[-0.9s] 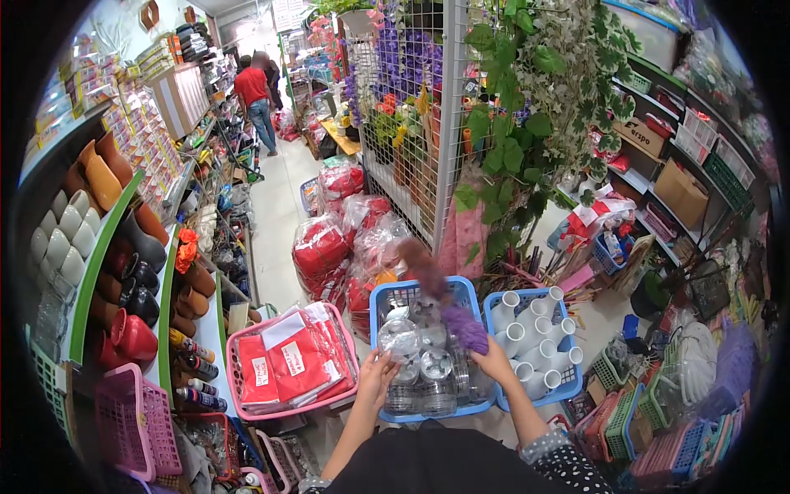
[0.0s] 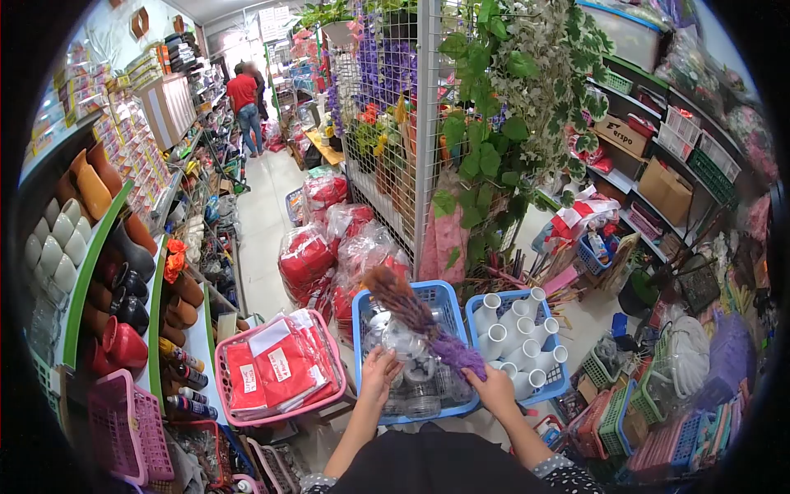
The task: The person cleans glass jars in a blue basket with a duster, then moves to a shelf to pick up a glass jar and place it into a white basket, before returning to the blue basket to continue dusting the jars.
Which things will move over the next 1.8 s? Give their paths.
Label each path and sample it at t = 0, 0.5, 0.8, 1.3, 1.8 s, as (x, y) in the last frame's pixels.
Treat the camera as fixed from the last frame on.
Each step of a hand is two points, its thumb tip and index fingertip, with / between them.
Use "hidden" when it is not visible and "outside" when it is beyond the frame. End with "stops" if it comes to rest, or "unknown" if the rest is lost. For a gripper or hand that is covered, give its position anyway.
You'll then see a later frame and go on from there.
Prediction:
brown and purple feather duster: (426, 324) (450, 342) (439, 382) (477, 314) (465, 304)
glass jar with silver lid: (397, 342) (402, 346) (414, 347) (442, 385) (454, 385)
left hand: (388, 354)/(386, 346) (391, 356)/(389, 351) (398, 364)/(395, 358) (449, 403)/(449, 384) (447, 399)/(450, 378)
right hand: (463, 373)/(474, 368) (491, 388)/(500, 385) (498, 407)/(503, 396) (489, 360)/(490, 371) (475, 370)/(477, 375)

